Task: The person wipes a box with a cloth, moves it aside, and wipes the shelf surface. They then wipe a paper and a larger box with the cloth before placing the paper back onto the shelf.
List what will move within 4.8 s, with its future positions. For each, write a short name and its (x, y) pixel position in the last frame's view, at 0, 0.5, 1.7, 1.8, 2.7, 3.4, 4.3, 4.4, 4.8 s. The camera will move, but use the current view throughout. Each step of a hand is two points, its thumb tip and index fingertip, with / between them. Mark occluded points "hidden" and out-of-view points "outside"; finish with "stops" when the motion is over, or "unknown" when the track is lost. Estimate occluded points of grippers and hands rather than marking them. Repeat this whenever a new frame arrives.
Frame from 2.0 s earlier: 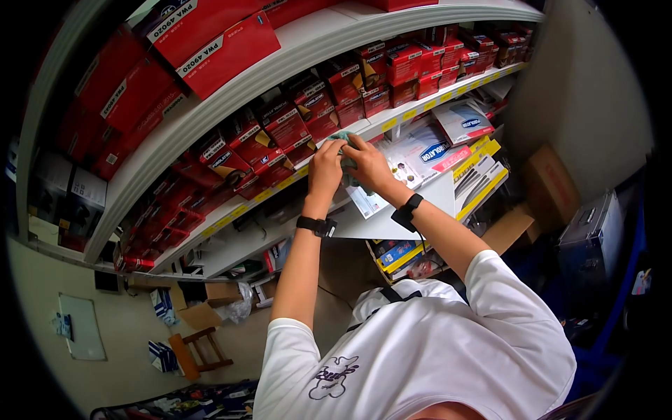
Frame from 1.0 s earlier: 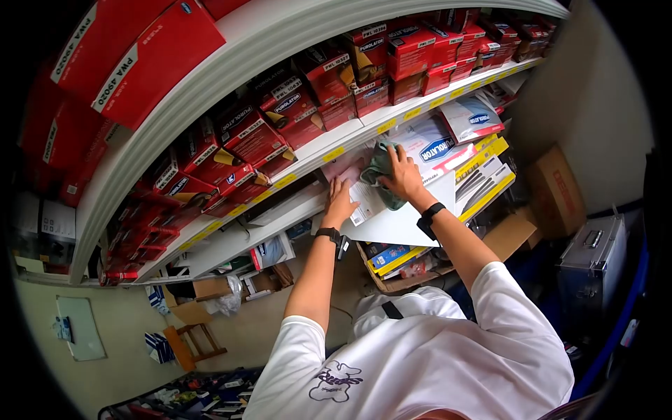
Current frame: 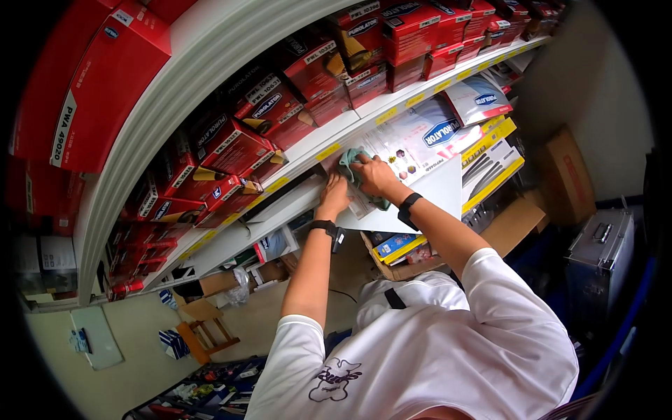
teal cleaning cloth: (361, 174) (394, 162) (377, 212) (378, 212) (425, 173) (437, 168) (437, 158) (439, 158) (435, 144)
left hand: (351, 201)/(340, 168) (348, 200)/(339, 165) (343, 189)/(338, 164) (343, 190)/(338, 165) (346, 199)/(339, 164) (402, 184)/(394, 150) (414, 161)/(404, 145) stops
right hand: (364, 182)/(352, 166) (399, 160)/(391, 145) (366, 215)/(356, 206) (369, 213)/(360, 204) (424, 173)/(416, 162) (443, 168)/(439, 151) (438, 159)/(432, 150) (440, 160)/(436, 153) (435, 145)/(431, 139)

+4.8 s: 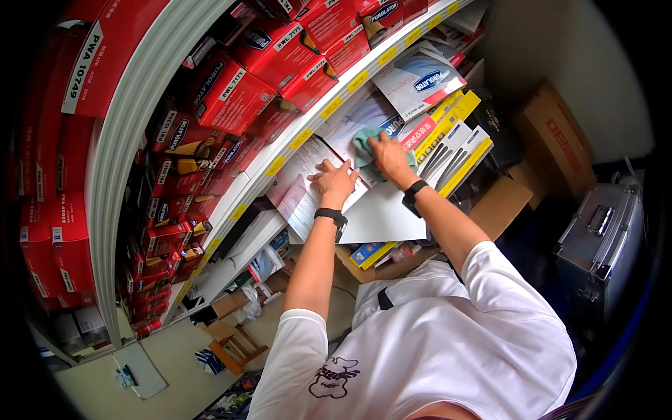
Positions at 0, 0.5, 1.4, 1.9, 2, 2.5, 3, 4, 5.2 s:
teal cleaning cloth: (378, 150) (391, 151) (387, 173) (409, 147) (407, 149) (391, 178) (398, 195) (383, 167) (391, 132)
small white Purolator filter box: (418, 81) (418, 81) (418, 81) (418, 80) (416, 83) (396, 112) (384, 131) (384, 137) (384, 137)
left hand: (355, 171)/(345, 162) (354, 173)/(346, 162) (354, 173)/(345, 160) (354, 172)/(345, 161) (354, 172)/(345, 161) (355, 172)/(342, 158) (358, 179)/(370, 158) (360, 186)/(357, 169) (361, 183)/(361, 162)
right hand: (378, 152)/(373, 145) (403, 149)/(397, 142) (397, 176)/(387, 158) (408, 138)/(404, 103) (405, 143)/(401, 108) (394, 176)/(380, 143) (397, 196)/(379, 176) (379, 180)/(363, 164) (382, 135)/(370, 121)

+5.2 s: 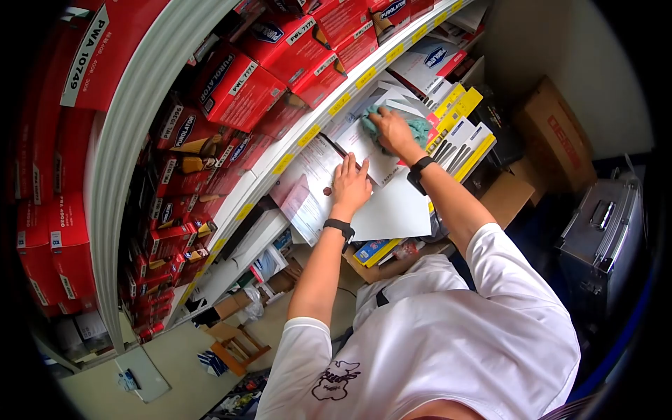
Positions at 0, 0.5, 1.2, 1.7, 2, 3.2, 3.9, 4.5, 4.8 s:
teal cleaning cloth: (396, 129) (392, 160) (428, 137) (420, 151) (403, 185) (421, 207) (418, 212) stops
small white Purolator filter box: (385, 134) (385, 134) (385, 134) (385, 134) (385, 134) (396, 139) (398, 140) (404, 142) (416, 148)
left hand: (366, 180)/(366, 159) (366, 182)/(364, 167) (365, 179)/(367, 160) (365, 179)/(366, 159) (369, 180)/(366, 159) (394, 195)/(397, 168) (390, 189)/(405, 168) (406, 192)/(417, 166) (419, 184)/(430, 171)
right hand: (386, 131)/(374, 118) (385, 168)/(374, 157) (434, 136)/(434, 126) (418, 154)/(437, 135) (403, 182)/(416, 160) (423, 206)/(417, 174) (419, 216)/(411, 181) (420, 217)/(416, 192) (422, 211)/(425, 196)

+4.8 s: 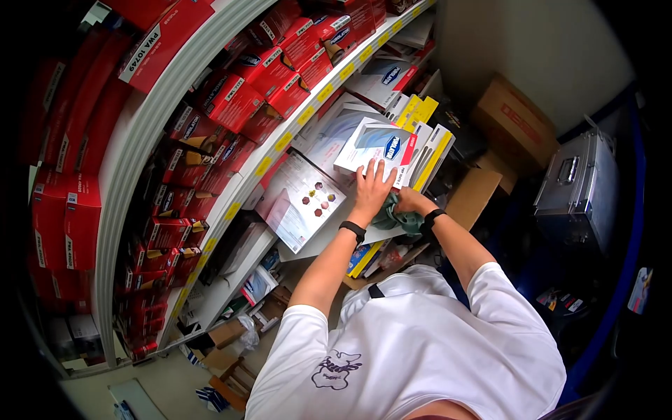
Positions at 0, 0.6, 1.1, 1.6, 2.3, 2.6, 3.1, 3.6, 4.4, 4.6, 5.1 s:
teal cleaning cloth: (396, 214) (393, 207) (389, 207) (383, 205) (381, 192) (360, 195) (341, 193) (339, 196) (327, 180) (330, 190) (357, 183)
small white Purolator filter box: (377, 149) (389, 131) (354, 142) (343, 166) (337, 178) stops
left hand: (385, 180)/(392, 167) (379, 172)/(371, 147) (338, 161)/(315, 145) (311, 172)/(295, 160) (307, 196)/(298, 183) (319, 202)/(300, 185) (325, 211)/(300, 186) (325, 216)/(304, 189) (331, 215)/(306, 188) (331, 216)/(305, 190) (323, 216)/(305, 190)
right hand: (395, 212)/(397, 199) (395, 206)/(387, 178) (389, 206)/(376, 180) (387, 205)/(372, 182) (376, 192)/(366, 173) (357, 195)/(347, 173) (336, 209)/(321, 187) (329, 204)/(314, 196) (317, 185)/(307, 175) (319, 198)/(308, 186) (353, 190)/(338, 179)

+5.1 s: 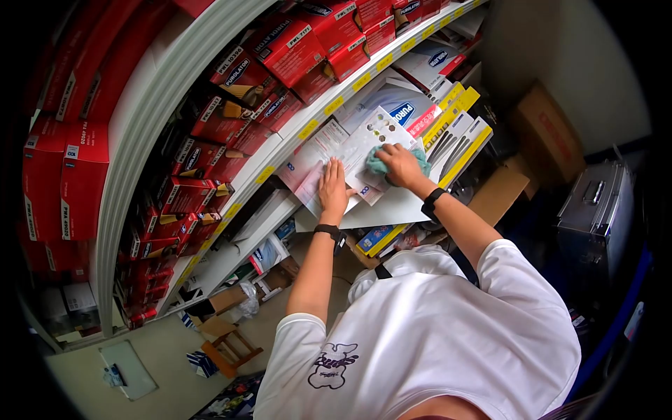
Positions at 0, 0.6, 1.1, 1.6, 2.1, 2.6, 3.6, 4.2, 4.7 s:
teal cleaning cloth: (396, 162) (389, 176) (394, 208) (423, 182) (404, 209) (409, 188) (395, 197) (405, 209) (392, 208)
small white Purolator filter box: (375, 153) (375, 153) (375, 153) (378, 152) (385, 145) (391, 123) (393, 116) stops
large flat white box with colored hexagons: (323, 170) (323, 170) (323, 170) (323, 170) (323, 170) (323, 170) (330, 172) (338, 183) (335, 183)
left hand: (354, 191)/(339, 160) (353, 191)/(339, 161) (352, 190)/(338, 160) (354, 191)/(338, 159) (360, 174)/(345, 153) (374, 177)/(372, 160) (318, 203)/(299, 192) (317, 204)/(298, 186) (322, 199)/(300, 181)
right hand: (391, 168)/(378, 155) (381, 187)/(372, 168) (396, 221)/(379, 211) (423, 182)/(420, 164) (406, 211)/(384, 196) (409, 188)/(395, 159) (393, 199)/(379, 184) (398, 210)/(388, 194) (387, 210)/(375, 196)

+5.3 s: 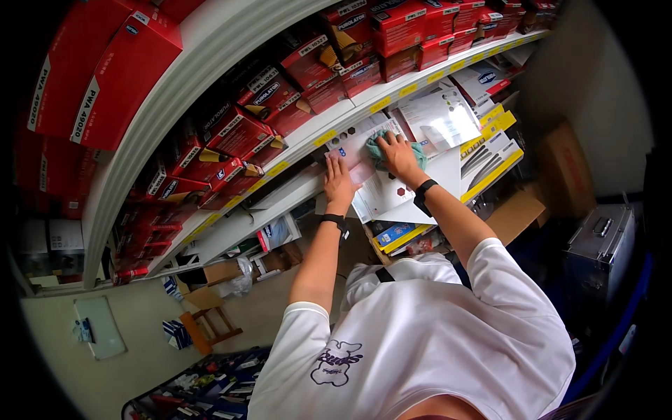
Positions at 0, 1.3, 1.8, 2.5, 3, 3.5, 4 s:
teal cleaning cloth: (393, 152) (405, 165) (396, 152) (379, 183) (409, 207) (415, 196) (415, 209)
left hand: (359, 185)/(338, 156) (356, 182)/(337, 153) (356, 182)/(338, 153) (337, 175)/(338, 154) (344, 175)/(338, 153) (359, 180)/(346, 155) (356, 172)/(342, 151)
right hand: (385, 156)/(379, 140) (396, 165)/(388, 151) (382, 147)/(378, 134) (363, 189)/(352, 178) (401, 216)/(386, 209) (405, 206)/(394, 191) (407, 219)/(398, 206)

